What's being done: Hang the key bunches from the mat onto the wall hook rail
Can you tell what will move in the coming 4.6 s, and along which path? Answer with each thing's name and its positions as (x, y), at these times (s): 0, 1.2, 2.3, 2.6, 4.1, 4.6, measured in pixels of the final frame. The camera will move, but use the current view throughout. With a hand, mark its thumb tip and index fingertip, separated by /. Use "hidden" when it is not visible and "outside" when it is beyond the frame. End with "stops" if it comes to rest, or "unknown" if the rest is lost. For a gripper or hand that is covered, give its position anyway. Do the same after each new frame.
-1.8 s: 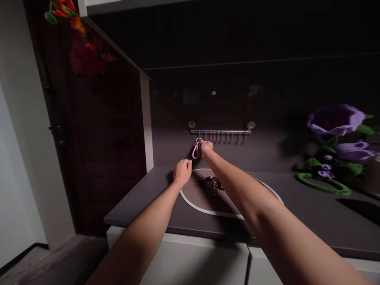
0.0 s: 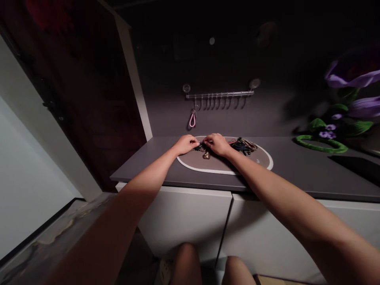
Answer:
small black key bunch: (200, 147) (198, 142) (202, 135) (202, 122) (203, 112) (203, 113)
left hand: (199, 143)/(199, 145) (199, 135)/(198, 136) (199, 133)/(199, 135) (196, 135)/(197, 138) stops
right hand: (205, 142)/(203, 142) (202, 140)/(199, 140) (203, 130)/(204, 132) (203, 116)/(204, 120) (205, 106)/(205, 109) (203, 108)/(203, 110)

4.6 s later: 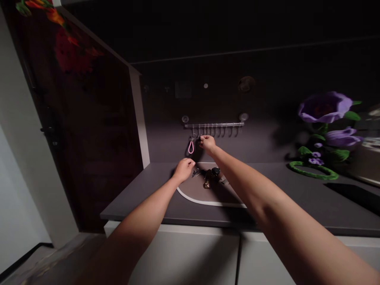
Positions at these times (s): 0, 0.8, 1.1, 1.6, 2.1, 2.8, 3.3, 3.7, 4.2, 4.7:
silver key bunch: hidden (195, 172) (198, 171) (195, 173) (195, 170) (197, 166) (198, 166) (203, 163) (207, 141) (204, 137)
right hand: (200, 136)/(200, 138) (204, 164)/(202, 164) (204, 168)/(201, 168) (201, 169)/(201, 170) (201, 168)/(199, 169) (198, 162)/(196, 163) (199, 160)/(199, 162) (204, 157)/(204, 158) (209, 136)/(208, 137) (208, 134)/(206, 134)

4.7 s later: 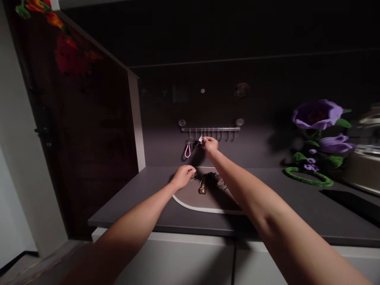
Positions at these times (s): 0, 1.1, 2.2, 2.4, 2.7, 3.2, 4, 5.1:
black-headed key bunch: hidden hidden (208, 179) (207, 179) (205, 178) (200, 175) (203, 175) (209, 146)
left hand: (195, 171)/(196, 175) (193, 167)/(195, 168) (196, 181)/(202, 179) (197, 180)/(201, 179) (198, 177)/(199, 175) (199, 171)/(200, 170) (203, 173)/(202, 167) (202, 172)/(203, 175)
right hand: (204, 138)/(202, 138) (206, 152)/(205, 149) (208, 174)/(205, 173) (208, 174)/(205, 173) (207, 175)/(204, 174) (203, 172)/(202, 172) (205, 169)/(203, 171) (209, 141)/(211, 143)

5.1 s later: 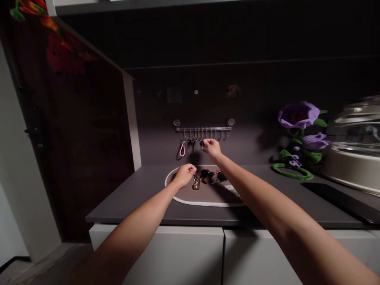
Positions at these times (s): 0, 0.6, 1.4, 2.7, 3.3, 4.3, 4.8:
right hand: (202, 140)/(204, 142) (201, 135)/(200, 137) (200, 140)/(200, 140) (200, 145)/(199, 140) (201, 153)/(201, 149) (207, 164)/(204, 159) (206, 164)/(203, 160)

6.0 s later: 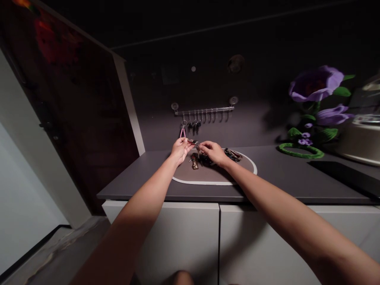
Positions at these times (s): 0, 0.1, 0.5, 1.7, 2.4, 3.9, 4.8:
key bunch with metal clasp: (194, 144) (195, 144) (196, 144) (208, 130) (201, 122) (202, 127) (202, 125)
left hand: (188, 139)/(186, 140) (187, 139)/(186, 140) (189, 140)/(188, 141) (194, 148)/(196, 150) stops
right hand: (199, 146)/(198, 148) (200, 146)/(198, 148) (201, 143)/(202, 144) (210, 122)/(211, 126) (205, 116)/(205, 118) (203, 124)/(204, 124) (202, 126)/(203, 123)

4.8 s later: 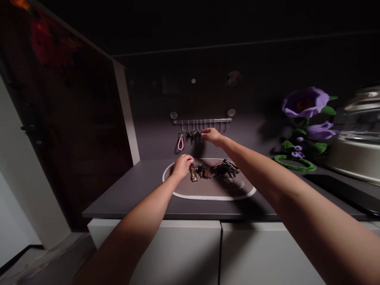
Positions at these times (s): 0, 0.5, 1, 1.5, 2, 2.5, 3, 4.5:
keychain with bronze fob: (194, 175) (194, 175) (194, 175) (194, 175) (192, 175) (189, 173) (186, 171) (206, 141)
left hand: (191, 160)/(194, 162) (191, 160)/(194, 162) (192, 161)/(195, 161) (194, 165)/(196, 165) (190, 165)/(192, 166) (192, 159)/(192, 158) (191, 154)/(191, 154) (195, 159)/(196, 162)
right hand: (200, 136)/(201, 133) (200, 135)/(201, 130) (203, 137)/(201, 134) (202, 152)/(201, 152) (199, 157)/(197, 157) (196, 161)/(195, 159) (194, 158)/(195, 159) (208, 126)/(208, 130)

